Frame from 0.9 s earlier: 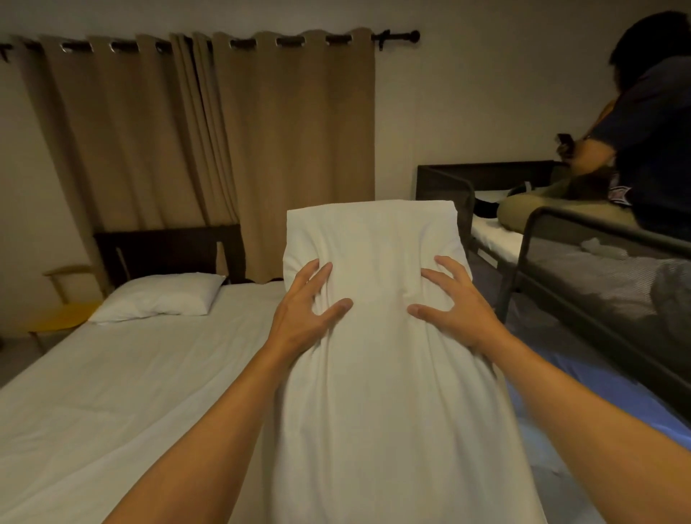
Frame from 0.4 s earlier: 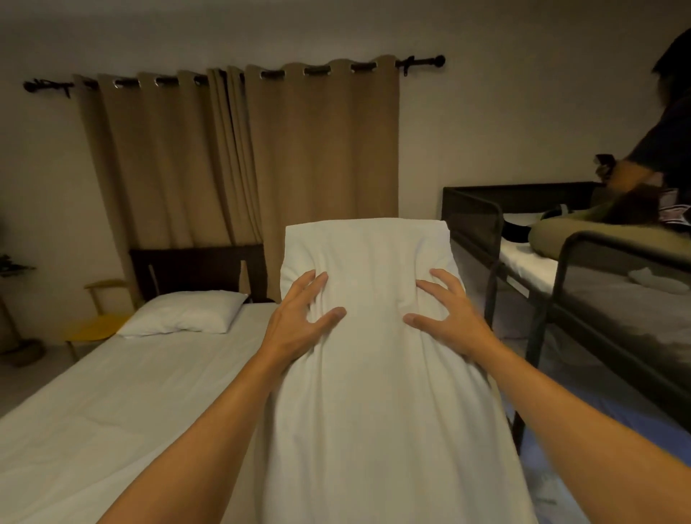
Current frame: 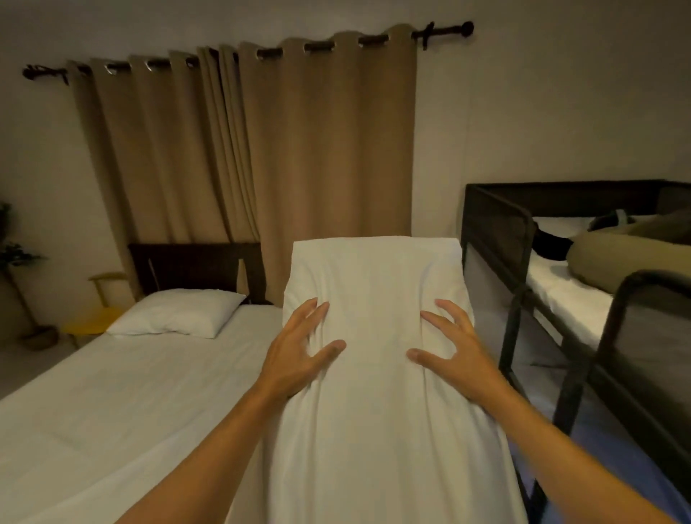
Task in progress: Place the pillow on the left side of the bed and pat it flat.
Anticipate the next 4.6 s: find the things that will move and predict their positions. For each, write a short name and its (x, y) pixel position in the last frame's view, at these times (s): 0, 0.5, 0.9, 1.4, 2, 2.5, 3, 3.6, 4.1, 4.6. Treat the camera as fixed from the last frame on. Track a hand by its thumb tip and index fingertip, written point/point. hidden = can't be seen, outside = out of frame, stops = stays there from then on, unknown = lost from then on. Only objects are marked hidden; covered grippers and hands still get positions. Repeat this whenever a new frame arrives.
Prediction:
white pillow: (385, 394) (456, 347) (439, 324) (372, 285) (342, 263) (316, 265) (297, 275) (288, 290) (285, 297) (284, 297)
left hand: (342, 339)/(324, 301) (412, 300)/(390, 272) (402, 284)/(382, 261) (346, 267)/(331, 256) (320, 255)/(308, 250) (298, 261)/(286, 260) (289, 275)/(275, 278) (281, 292)/(269, 295) (280, 300)/(268, 305) (284, 300)/(273, 307)
right hand: (411, 351)/(422, 310) (477, 307)/(473, 278) (461, 288)/(458, 265) (386, 262)/(383, 253) (345, 251)/(341, 244) (312, 255)/(307, 251) (295, 272)/(287, 269) (286, 288)/(278, 284) stops

